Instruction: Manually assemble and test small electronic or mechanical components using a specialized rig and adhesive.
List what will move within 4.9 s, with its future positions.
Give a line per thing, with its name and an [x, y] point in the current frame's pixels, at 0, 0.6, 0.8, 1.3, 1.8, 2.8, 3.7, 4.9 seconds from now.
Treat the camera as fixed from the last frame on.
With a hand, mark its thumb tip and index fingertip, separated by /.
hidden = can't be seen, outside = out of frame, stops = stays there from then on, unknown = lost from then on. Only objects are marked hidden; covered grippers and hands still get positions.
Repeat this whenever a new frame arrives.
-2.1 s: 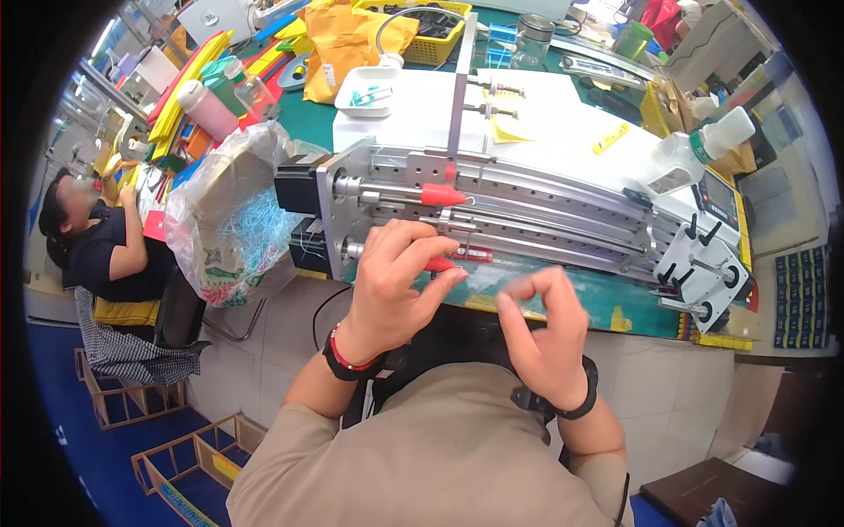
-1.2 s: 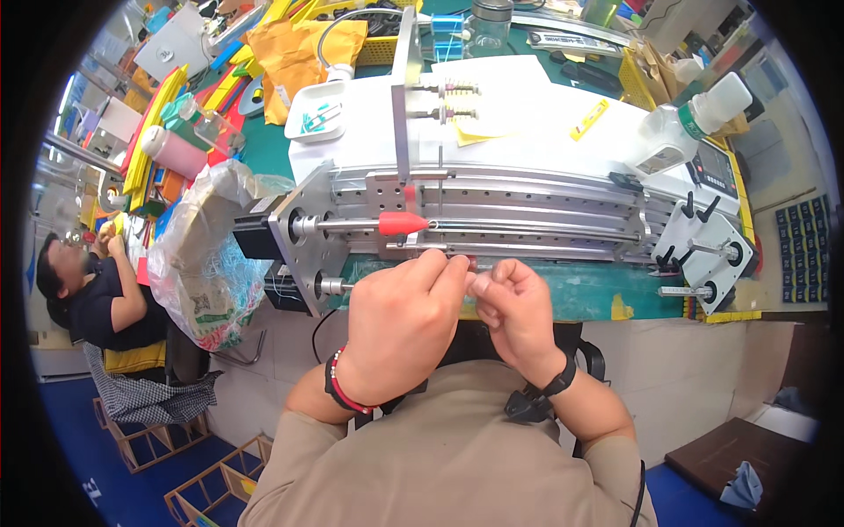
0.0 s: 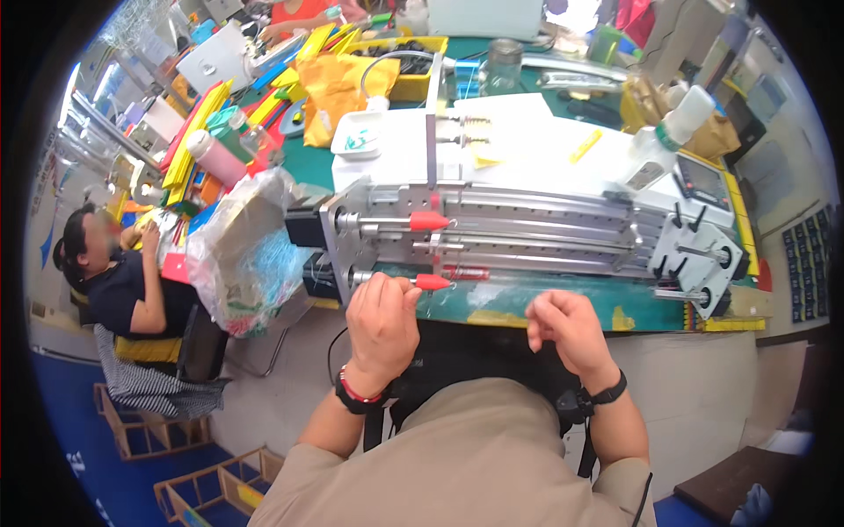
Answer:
left hand: [416, 291]/[407, 294] [492, 381]/[489, 372] [489, 349]/[484, 345] [490, 356]/[486, 349] [501, 382]/[502, 372] [652, 391]/[652, 382] [660, 342]/[690, 318] [643, 328]/[638, 321]
right hand: [536, 299]/[529, 317] [691, 237]/[686, 260] [691, 240]/[685, 252] [676, 246]/[671, 248] [646, 240]/[644, 248] [647, 394]/[655, 399] [689, 332]/[695, 333] [647, 339]/[650, 339]

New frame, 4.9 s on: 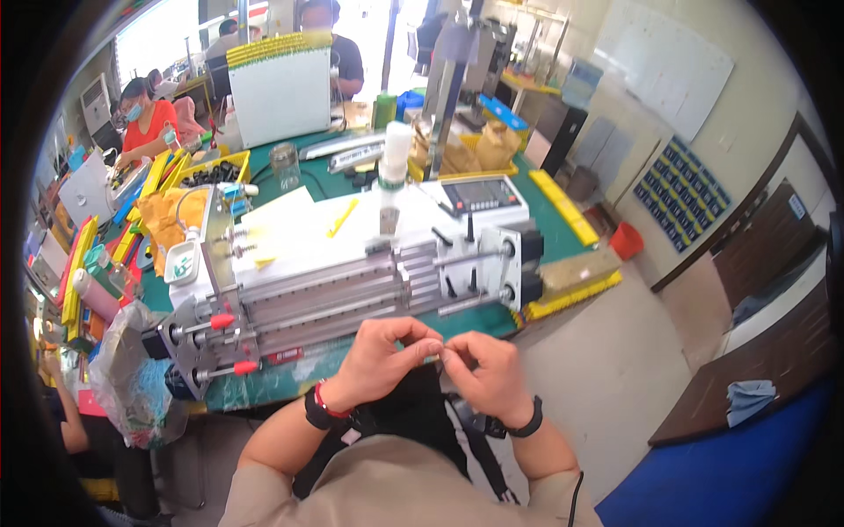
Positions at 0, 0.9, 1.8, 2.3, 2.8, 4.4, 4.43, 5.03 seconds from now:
left hand: [437, 346]/[435, 342] [439, 290]/[463, 289] [250, 330]/[238, 314] [245, 327]/[231, 308] [265, 331]/[244, 322] [257, 319]/[239, 315] stops
right hand: [445, 353]/[450, 352] [517, 310]/[511, 317] [324, 339]/[328, 331] [261, 317]/[256, 312] [270, 308]/[261, 298] [282, 300]/[278, 291] [280, 300]/[274, 290] [270, 318]/[275, 310]

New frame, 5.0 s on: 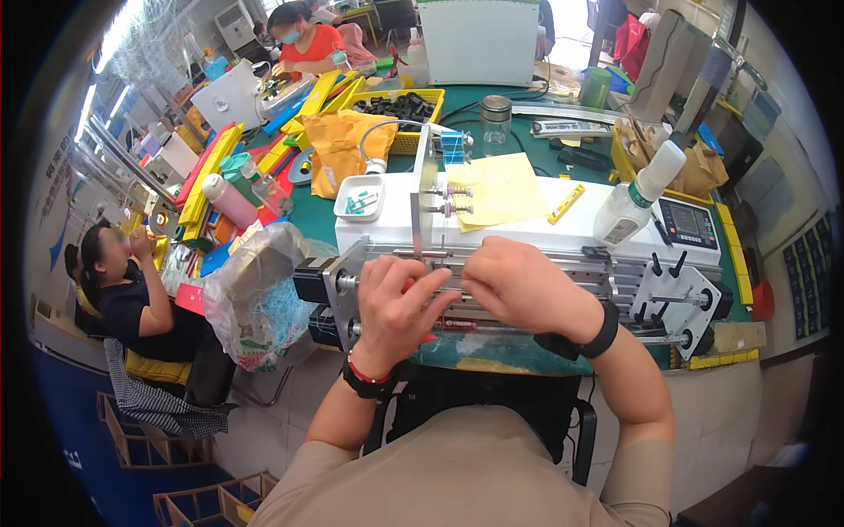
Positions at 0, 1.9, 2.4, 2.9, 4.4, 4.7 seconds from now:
small white glue bottle: [662, 167] [662, 167] [662, 167] [662, 167] [484, 251] [491, 252]
left hand: [450, 293]/[441, 280] [461, 393]/[450, 390] [459, 397]/[448, 394] [440, 431]/[449, 419] [429, 328]/[424, 322] [420, 329]/[415, 322]

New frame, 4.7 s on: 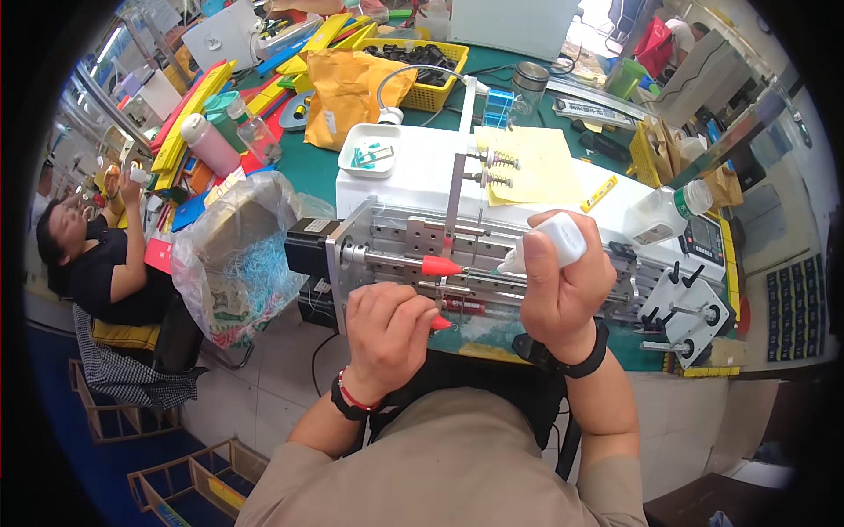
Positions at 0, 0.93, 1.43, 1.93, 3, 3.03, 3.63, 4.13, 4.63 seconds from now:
small white glue bottle: [553, 244] [518, 314] [508, 316] [786, 272] [713, 190] stops
black craft knife: hidden hidden hidden hidden [544, 331] [542, 329] [578, 412] [517, 368] [496, 363]
left hand: [431, 312]/[428, 304] [440, 353]/[437, 352] [456, 361]/[452, 356] [453, 358]/[456, 355] [444, 334]/[465, 324] [441, 330]/[466, 320] [438, 326]/[459, 312] [444, 323]/[456, 312] [450, 323]/[454, 313]
right hand: [515, 235]/[534, 223] [489, 313]/[504, 297] [472, 317]/[491, 297] [789, 264]/[784, 247] [559, 344]/[565, 334] [559, 346]/[564, 337] [548, 409]/[551, 398] [501, 373]/[496, 356] [478, 372]/[474, 352]

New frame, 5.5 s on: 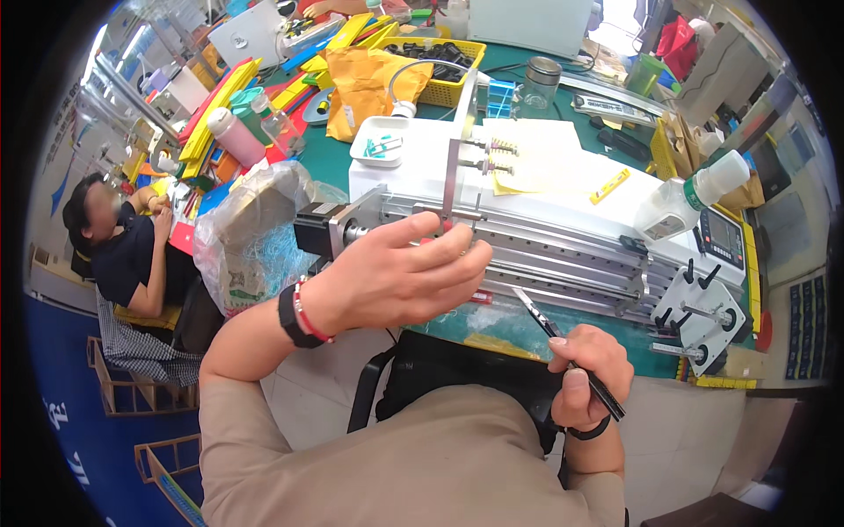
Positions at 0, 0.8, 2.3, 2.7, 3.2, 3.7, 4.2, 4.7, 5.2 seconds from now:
black craft knife: [570, 354] [536, 321] [589, 325] stops
left hand: [444, 280]/[467, 268] [450, 256]/[457, 247] [484, 400]/[496, 391] [504, 369]/[513, 362] [503, 376]/[514, 367] [494, 387]/[516, 367] [429, 345]/[438, 330] [604, 408]/[616, 396] [552, 403]/[565, 390]
right hand: [563, 363]/[551, 345] [514, 317]/[507, 292] [680, 328]/[671, 346] [677, 328]/[670, 336] [650, 341]/[646, 340] [613, 321]/[603, 325] [478, 363]/[481, 355] [633, 412]/[635, 412] [681, 378]/[683, 379]

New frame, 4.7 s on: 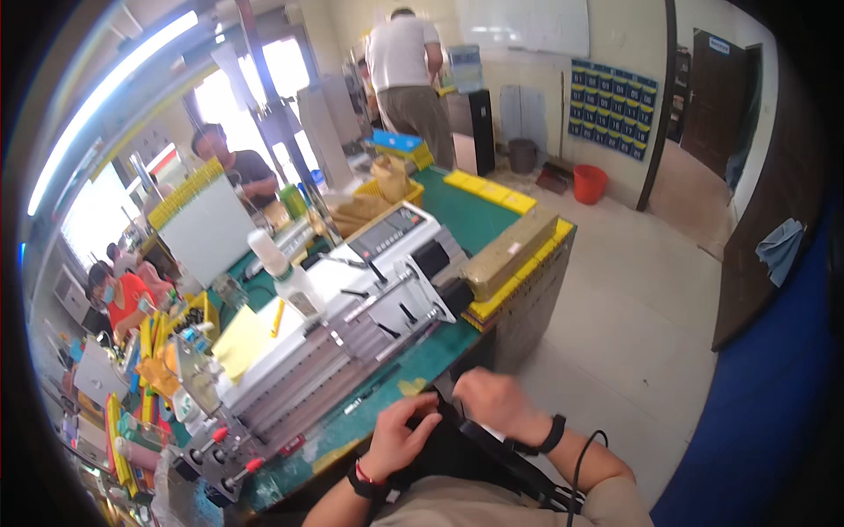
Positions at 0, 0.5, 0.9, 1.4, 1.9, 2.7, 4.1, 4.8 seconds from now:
left hand: [437, 415]/[434, 400] [427, 448]/[427, 431] [394, 470]/[393, 459] [398, 463]/[397, 451] [397, 462]/[396, 446] [394, 464]/[394, 451] [445, 366]/[444, 344] [510, 314]/[509, 307]
right hand: [461, 391]/[464, 388] [499, 318]/[503, 316] [408, 299]/[423, 302] [391, 276]/[406, 292] [399, 263]/[399, 272] [375, 305]/[372, 311] [496, 309]/[502, 311] [513, 321]/[519, 318]

